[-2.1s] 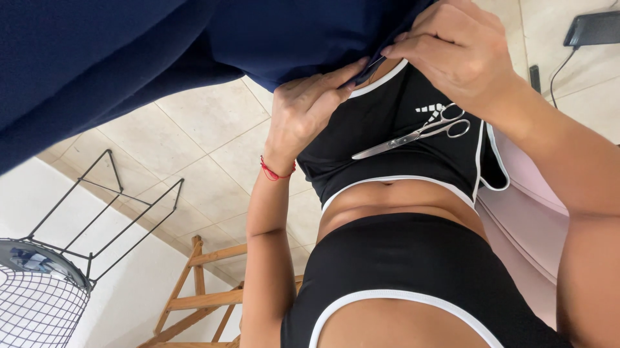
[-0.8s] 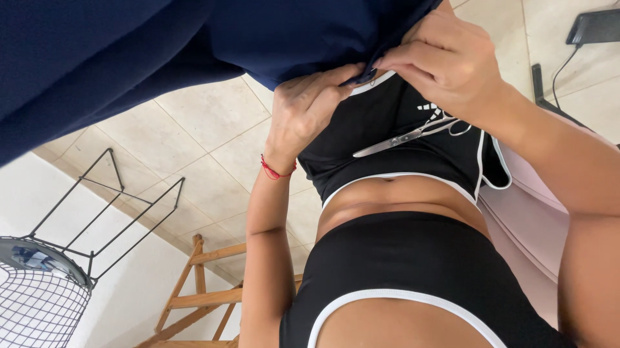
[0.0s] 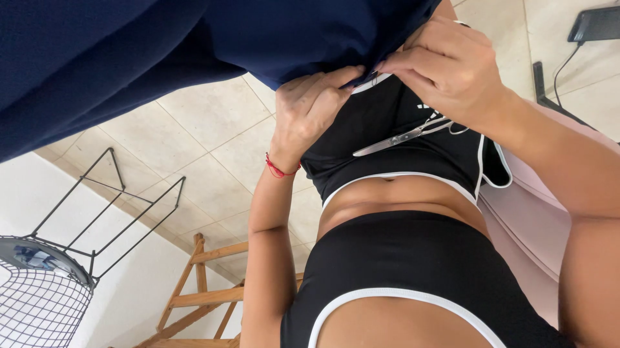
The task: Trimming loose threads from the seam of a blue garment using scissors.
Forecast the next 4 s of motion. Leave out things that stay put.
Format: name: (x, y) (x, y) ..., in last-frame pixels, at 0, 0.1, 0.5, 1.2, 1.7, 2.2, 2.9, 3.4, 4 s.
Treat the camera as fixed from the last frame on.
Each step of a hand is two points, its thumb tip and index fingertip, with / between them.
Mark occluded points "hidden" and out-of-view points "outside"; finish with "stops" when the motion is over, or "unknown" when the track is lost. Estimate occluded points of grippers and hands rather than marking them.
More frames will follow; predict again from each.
sewing needle with dark thread: (374, 73) (374, 74) (375, 77) (374, 78) (376, 77) (377, 82) (372, 90) hidden hidden
left hand: (345, 83)/(338, 100) (346, 83)/(337, 101) (345, 85)/(340, 100) (351, 87)/(345, 95) (345, 89)/(334, 102) (354, 91)/(345, 101) (360, 91)/(342, 81) (355, 90)/(333, 79) (353, 85)/(340, 76)
right hand: (385, 51)/(382, 63) (386, 51)/(382, 64) (383, 58)/(384, 67) (390, 55)/(385, 70) (383, 58)/(383, 69) (386, 68)/(389, 75) (374, 77)/(363, 93) (335, 191)/(336, 190) (339, 199)/(342, 196)

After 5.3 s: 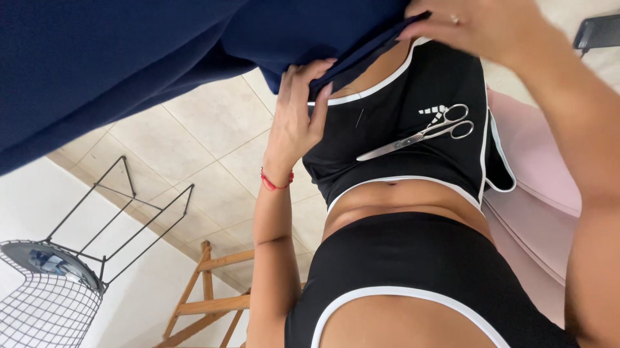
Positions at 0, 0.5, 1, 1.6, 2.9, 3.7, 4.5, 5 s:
sewing needle with dark thread: (359, 118) hidden hidden hidden (358, 81) (356, 84) stops
left hand: (329, 88)/(331, 66) (330, 96)/(329, 85) (335, 92)/(326, 90) (323, 91)/(325, 103) (333, 98)/(334, 106) stops

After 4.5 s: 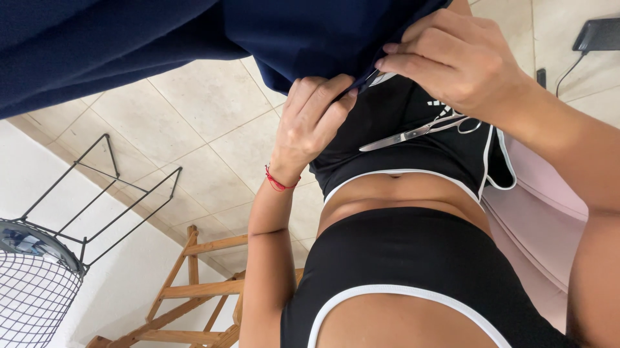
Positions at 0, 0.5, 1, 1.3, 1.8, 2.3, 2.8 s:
sewing needle with dark thread: (371, 74) (372, 78) (371, 82) (370, 91) (367, 98) hidden hidden
left hand: (347, 92)/(347, 99) (347, 92)/(347, 99) (351, 94)/(347, 104) (355, 98)/(338, 118) (358, 100)/(337, 121) (354, 100)/(336, 116) (354, 95)/(331, 119)
right hand: (385, 46)/(386, 57) (382, 47)/(384, 63) (382, 55)/(384, 64) (385, 66)/(389, 74) (364, 102)/(380, 89) (380, 72)/(369, 94) (355, 140)/(351, 130)

